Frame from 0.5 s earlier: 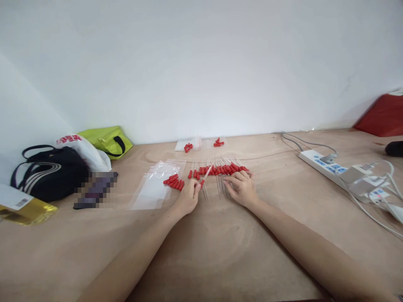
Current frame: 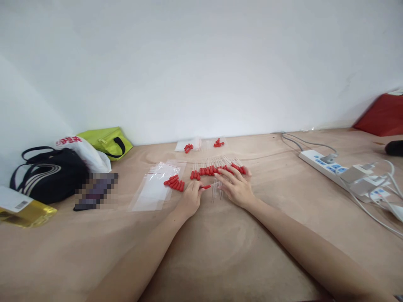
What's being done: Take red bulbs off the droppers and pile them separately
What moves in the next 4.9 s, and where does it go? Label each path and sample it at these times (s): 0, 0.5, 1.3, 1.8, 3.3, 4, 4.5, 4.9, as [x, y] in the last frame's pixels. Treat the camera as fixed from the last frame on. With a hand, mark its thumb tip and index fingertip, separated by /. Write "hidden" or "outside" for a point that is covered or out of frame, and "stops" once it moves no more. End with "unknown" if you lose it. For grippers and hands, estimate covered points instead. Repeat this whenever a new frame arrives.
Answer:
red rubber bulb: [205, 187] [205, 195] [204, 195] [183, 184] hidden hidden hidden hidden
clear glass dropper tube: [215, 184] [214, 195] [213, 195] [221, 184] hidden hidden hidden hidden
left hand: [202, 189]/[204, 189] [207, 195]/[207, 197] [205, 195]/[206, 199] [184, 184]/[187, 182] [189, 175]/[186, 177] [207, 196]/[206, 192] [209, 198]/[207, 201] [207, 199]/[207, 203]
right hand: [221, 186]/[216, 177] [219, 194]/[218, 195] [220, 196]/[219, 197] [226, 186]/[222, 186] [215, 197]/[213, 185] [221, 192]/[218, 190] [220, 198]/[219, 198] [220, 198]/[220, 200]

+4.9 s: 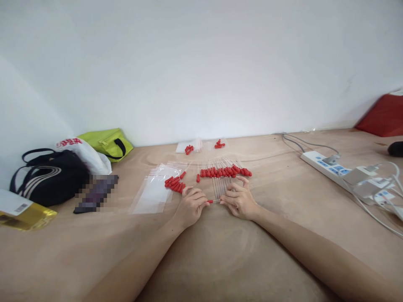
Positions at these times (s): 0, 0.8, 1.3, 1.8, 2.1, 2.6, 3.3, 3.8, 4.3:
red rubber bulb: [210, 201] [203, 197] [172, 177] [174, 180] hidden hidden hidden hidden hidden
clear glass dropper tube: [217, 201] [225, 195] [214, 183] hidden hidden hidden hidden hidden hidden
red rubber bulb: [183, 175] [183, 175] [183, 175] [183, 175] [183, 175] [184, 169] [208, 195] [210, 198] [201, 195]
clear glass dropper tube: [188, 167] [188, 167] [188, 167] [188, 167] [188, 167] [191, 160] [217, 194] [217, 198] [227, 193]
left hand: [208, 201]/[208, 206] [201, 199]/[203, 199] [174, 179]/[171, 174] [178, 185]/[177, 183] [178, 177]/[176, 178] [185, 171]/[182, 172] [209, 198]/[209, 193] [208, 197]/[210, 200] [199, 194]/[203, 195]
right hand: [222, 201]/[221, 202] [228, 193]/[226, 194] [218, 184]/[214, 182] [204, 200]/[211, 191] [212, 189]/[216, 187] [233, 183]/[230, 180] [219, 195]/[216, 193] [220, 197]/[219, 199] [228, 193]/[225, 192]

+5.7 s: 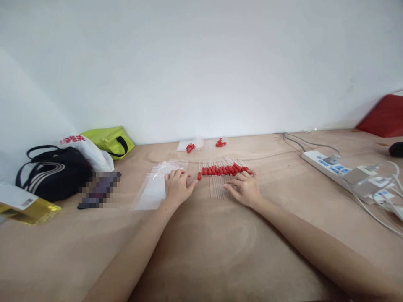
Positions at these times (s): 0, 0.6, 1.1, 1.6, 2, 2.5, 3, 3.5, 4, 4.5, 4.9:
red rubber bulb: [200, 176] [196, 182] [209, 191] [210, 195] [211, 197] [197, 187] [167, 173] [167, 177] hidden hidden hidden
clear glass dropper tube: [201, 166] [207, 174] [219, 191] [217, 195] [217, 197] [224, 190] hidden hidden hidden hidden hidden
left hand: [195, 181]/[190, 179] [195, 185]/[193, 183] [208, 193]/[208, 189] [211, 196]/[212, 197] [211, 197]/[212, 199] [196, 188]/[199, 182] [168, 174]/[165, 170] [168, 175]/[168, 174] [176, 175]/[175, 174] [204, 173]/[204, 172] [198, 177]/[199, 176]
right hand: [225, 186]/[227, 185] [230, 184]/[230, 174] [221, 192]/[218, 189] [222, 196]/[220, 197] [223, 197]/[222, 198] [226, 189]/[222, 187] [208, 183]/[207, 185] [196, 199]/[207, 191] [234, 185]/[234, 187] [234, 183]/[235, 188] [234, 183]/[232, 180]

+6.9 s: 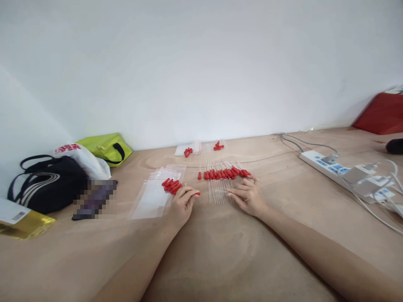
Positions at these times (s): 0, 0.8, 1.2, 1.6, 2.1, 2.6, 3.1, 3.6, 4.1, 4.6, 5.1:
red rubber bulb: [197, 194] [164, 181] hidden hidden hidden hidden hidden hidden hidden hidden hidden
red rubber bulb: [200, 176] [200, 176] [200, 176] [199, 175] [202, 197] [207, 201] [209, 205] [187, 190] [152, 180] [159, 183] [162, 184]
clear glass dropper tube: hidden hidden [199, 166] [204, 177] [213, 195] [216, 199] [218, 204] [236, 187] [235, 186] [231, 188] hidden
left hand: [194, 194]/[198, 193] [165, 180]/[164, 178] [183, 187]/[182, 188] [200, 172]/[195, 176] [199, 196]/[197, 200] [208, 202]/[209, 198] [209, 206]/[208, 209] [186, 193]/[190, 188] [154, 180]/[150, 176] [157, 181]/[157, 179] [163, 181]/[162, 180]
right hand: [230, 193]/[228, 193] [195, 203]/[203, 195] [221, 190]/[224, 191] [236, 180]/[236, 186] [224, 199]/[224, 181] [222, 199]/[219, 199] [224, 202]/[223, 204] [238, 189]/[235, 190] [240, 187]/[241, 193] [235, 188]/[234, 189] [231, 188]/[232, 193]

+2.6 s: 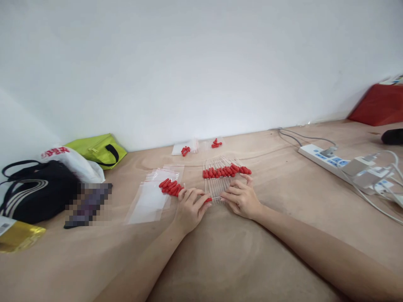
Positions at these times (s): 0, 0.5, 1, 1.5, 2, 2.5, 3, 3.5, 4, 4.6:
red rubber bulb: [208, 200] [210, 205] [186, 190] [149, 182] [157, 184] stops
clear glass dropper tube: [217, 199] [219, 204] [237, 185] [236, 184] [232, 186] hidden hidden hidden hidden hidden
red rubber bulb: hidden hidden hidden hidden hidden hidden hidden hidden [188, 172] [208, 197]
bunch of red-bulbed droppers: hidden hidden hidden hidden [208, 173] [208, 173] [208, 173] [198, 176] [194, 175] [192, 175]
bunch of clear glass tubes: hidden hidden hidden hidden [212, 192] [212, 192] [212, 192] [203, 195] [194, 193] [194, 193]
left hand: [209, 202]/[210, 197] [210, 205]/[209, 208] [186, 193]/[189, 188] [152, 182]/[147, 178] [155, 182]/[155, 180] [161, 182]/[160, 181] [201, 199]/[202, 191] [198, 183]/[198, 177] [188, 170]/[188, 169] [207, 199]/[210, 194]
right hand: [223, 198]/[219, 197] [225, 201]/[224, 203] [239, 187]/[236, 188] [241, 184]/[242, 190] [236, 186]/[235, 187] [231, 186]/[232, 191] [229, 189]/[230, 192] [226, 185]/[224, 185] [230, 184]/[227, 183] [222, 197]/[217, 192]

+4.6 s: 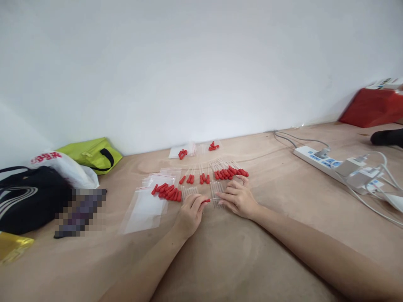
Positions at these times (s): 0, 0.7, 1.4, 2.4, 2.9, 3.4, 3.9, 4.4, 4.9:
red rubber bulb: [206, 201] [199, 200] [156, 190] hidden hidden hidden hidden hidden hidden
clear glass dropper tube: [215, 200] [227, 192] [210, 189] hidden hidden hidden hidden hidden hidden
red rubber bulb: hidden hidden hidden hidden [207, 199] [212, 206] [212, 211] [188, 191] [157, 189]
clear glass dropper tube: hidden hidden hidden hidden [219, 195] [219, 205] [220, 210] [226, 185] [217, 190]
left hand: [205, 204]/[208, 199] [200, 202]/[203, 202] [160, 187]/[156, 185] [201, 180]/[198, 182] [201, 203]/[202, 201] [211, 207]/[212, 205] [207, 208]/[209, 213] [183, 195]/[187, 188] [162, 186]/[158, 184]
right hand: [220, 201]/[215, 196] [227, 193]/[225, 195] [212, 193]/[208, 193] [236, 186]/[235, 189] [226, 203]/[222, 186] [223, 206]/[220, 205] [226, 210]/[224, 211] [234, 190]/[228, 186] [218, 195]/[218, 192]

